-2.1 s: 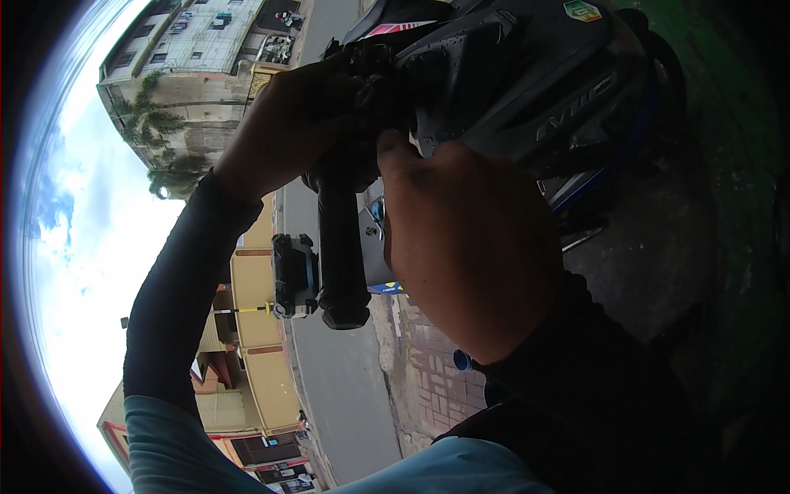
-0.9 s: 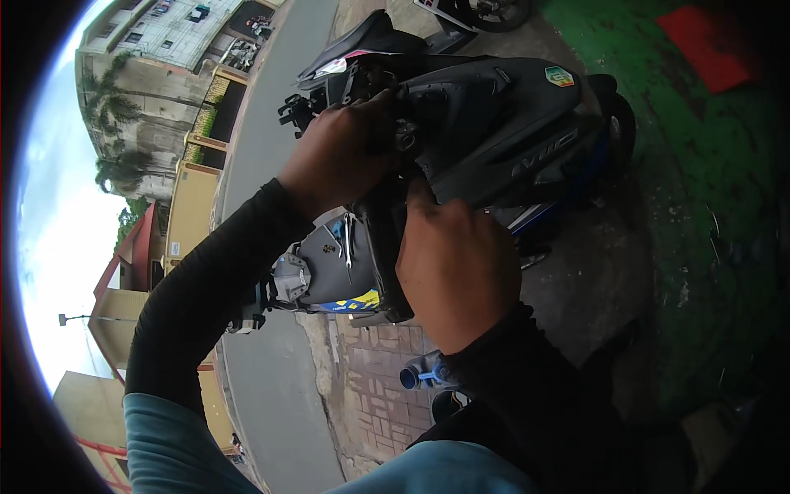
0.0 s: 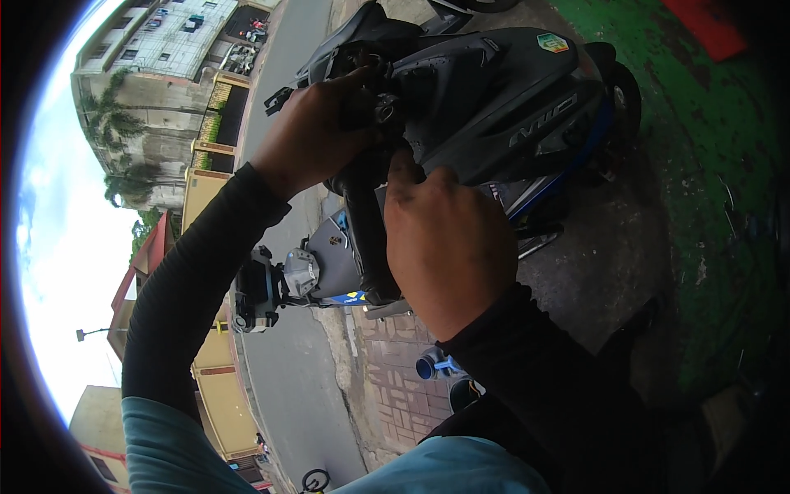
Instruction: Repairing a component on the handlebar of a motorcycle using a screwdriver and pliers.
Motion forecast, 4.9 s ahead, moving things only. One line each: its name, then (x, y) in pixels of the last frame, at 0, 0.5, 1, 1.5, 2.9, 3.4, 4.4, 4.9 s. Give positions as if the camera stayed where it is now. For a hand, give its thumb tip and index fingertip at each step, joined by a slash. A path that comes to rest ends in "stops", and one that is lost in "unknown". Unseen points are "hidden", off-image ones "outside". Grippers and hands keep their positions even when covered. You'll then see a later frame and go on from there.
red and black screwdriver: hidden (416, 160) (446, 185) (442, 169) (391, 153) (450, 157) (404, 152) (440, 183)
left hand: (369, 134)/(374, 66) (365, 116)/(374, 75) (351, 118)/(365, 75) (358, 120)/(375, 75) (354, 249)/(316, 182) (391, 310)/(337, 212) (378, 207)/(370, 147) (431, 211)/(444, 160)
right hand: (410, 196)/(423, 182) (437, 218)/(439, 174) (454, 211)/(455, 178) (459, 185)/(457, 177) (407, 181)/(411, 164) (460, 186)/(457, 157) (430, 177)/(408, 135) (403, 190)/(411, 88)

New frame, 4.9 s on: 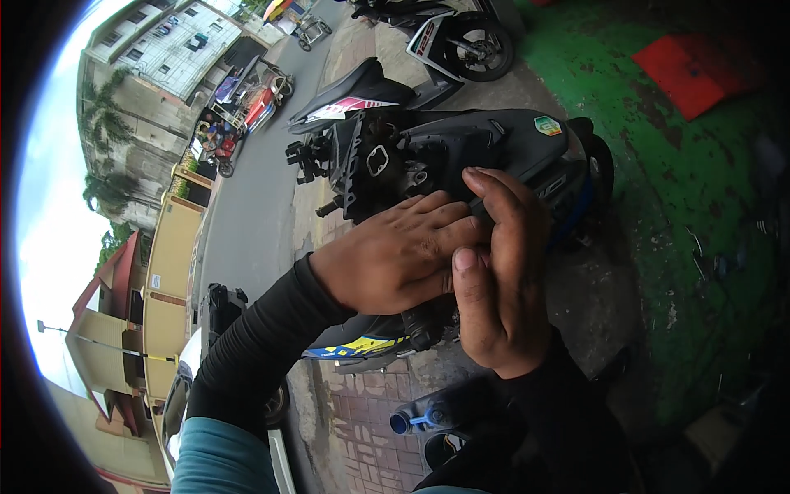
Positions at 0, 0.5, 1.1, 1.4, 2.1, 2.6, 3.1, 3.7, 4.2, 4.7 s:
red and black screwdriver: (479, 256) (469, 264) (472, 252) (477, 240) (482, 220) (473, 206) (459, 206) (447, 219) (468, 263) (505, 214)
left hand: (460, 277)/(474, 236) (444, 296)/(471, 245) (444, 285)/(469, 232) (443, 282)/(473, 209) (411, 263)/(368, 83) (451, 226)/(343, 72) (391, 257)/(360, 82) (425, 247)/(442, 183) (429, 299)/(471, 235) (420, 227)/(398, 104)
right hand: (461, 261)/(472, 181) (574, 255)/(571, 166) (561, 263)/(598, 170) (481, 262)/(496, 217) (509, 250)/(501, 226) (496, 232)/(487, 209) (486, 242)/(474, 216) (464, 248)/(459, 198) (464, 269)/(491, 209) (522, 241)/(526, 221)

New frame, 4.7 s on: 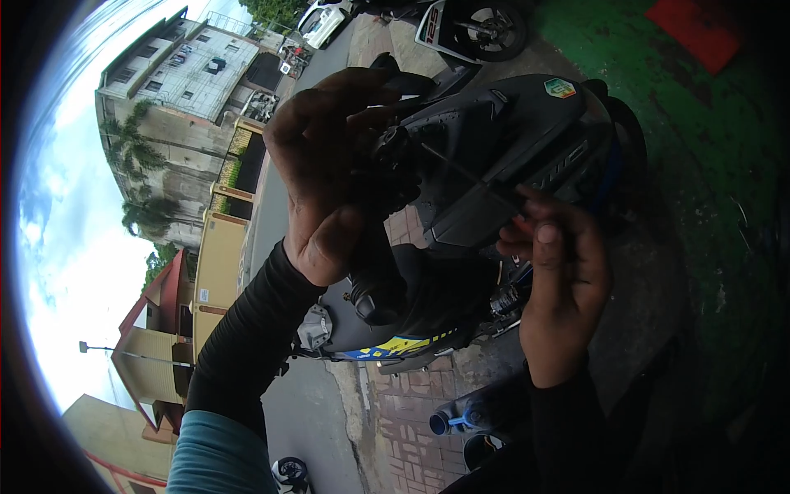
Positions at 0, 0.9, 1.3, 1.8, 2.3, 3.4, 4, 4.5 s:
red and black screwdriver: (496, 194) (437, 187) (441, 193) (440, 189) (434, 189) (459, 201) (490, 185) (443, 182)
left hand: (355, 221)/(320, 84) (348, 224)/(309, 106) (331, 219)/(287, 104) (350, 200)/(337, 108) (407, 223)/(416, 158) (431, 241)/(459, 189) (325, 145)/(365, 22) (313, 205)/(333, 24)
right hand: (522, 227)/(526, 200) (476, 238)/(461, 217) (478, 233)/(460, 212) (475, 229)/(457, 201) (461, 228)/(441, 174) (482, 143)/(528, 43) (525, 216)/(537, 178) (462, 218)/(478, 176)

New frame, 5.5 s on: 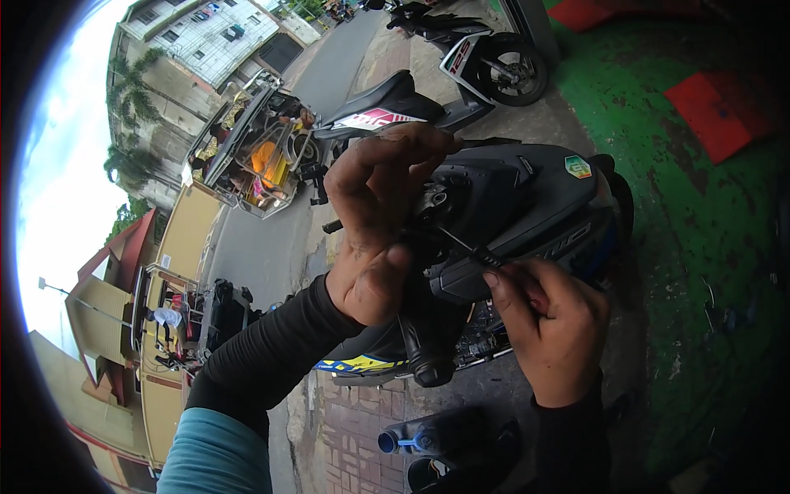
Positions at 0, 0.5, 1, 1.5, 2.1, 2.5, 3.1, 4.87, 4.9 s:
red and black screwdriver: (488, 257) (476, 255) (507, 264) (497, 290) (491, 304) (517, 290) (494, 260) (477, 297) (477, 298)
left hand: (398, 271)/(389, 128) (400, 259)/(386, 129) (481, 294)/(496, 253) (472, 311)/(494, 279) (466, 311)/(479, 280) (477, 253)/(488, 114) (484, 241)/(469, 81) (498, 271)/(484, 265) (500, 272)/(483, 273)
right hand: (493, 276)/(515, 277) (491, 271)/(507, 276) (500, 275)/(527, 236) unknown

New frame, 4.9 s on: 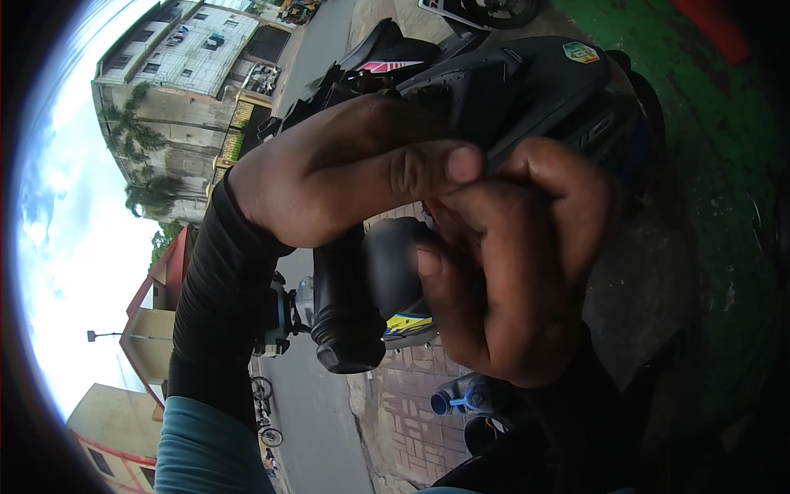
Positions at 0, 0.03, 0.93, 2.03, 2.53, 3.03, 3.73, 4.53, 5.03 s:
red and black screwdriver: (442, 212) (441, 215) (471, 206) (439, 157) (390, 150) (387, 117) hidden hidden (401, 119)
left hand: (448, 157)/(454, 167) (454, 159)/(455, 178) (445, 170)/(464, 165) outside outside (220, 16)/outside (150, 166)/outside (150, 198)/outside (137, 144)/outside
right hand: (439, 241)/(462, 190) (436, 252)/(461, 192) (452, 202)/(484, 118) (493, 210)/(459, 154) (430, 222)/(408, 159) (444, 168)/(420, 132) (396, 153)/(391, 128) (431, 50)/(428, 50) (456, 172)/(439, 132)

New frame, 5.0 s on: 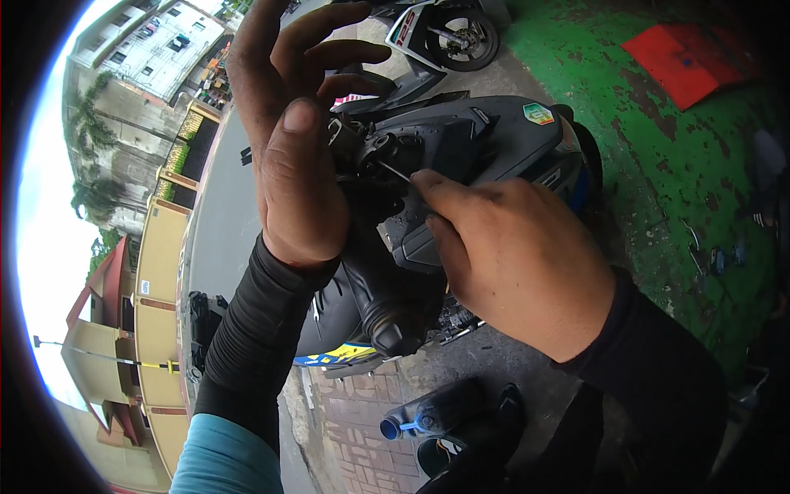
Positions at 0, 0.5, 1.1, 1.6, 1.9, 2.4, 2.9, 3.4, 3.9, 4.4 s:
red and black screwdriver: (406, 179) (400, 203) (403, 206) (402, 206) (402, 203) (415, 199) (412, 195) (416, 194) (457, 221) (496, 248)
left hand: (258, 187)/outside (253, 173)/outside (257, 189)/outside (284, 200)/outside (284, 185)/outside (294, 157)/outside (323, 139)/(330, 7) (375, 120)/(376, 72) (406, 276)/(440, 236) (359, 332)/(383, 290)
right hand: (448, 226)/(434, 192) (422, 251)/(419, 218) (427, 252)/(420, 214) (430, 258)/(420, 213) (429, 253)/(421, 207) (440, 235)/(434, 204) (437, 229)/(428, 205) (443, 204)/(432, 154) (445, 196)/(434, 128) (480, 264)/(487, 235)

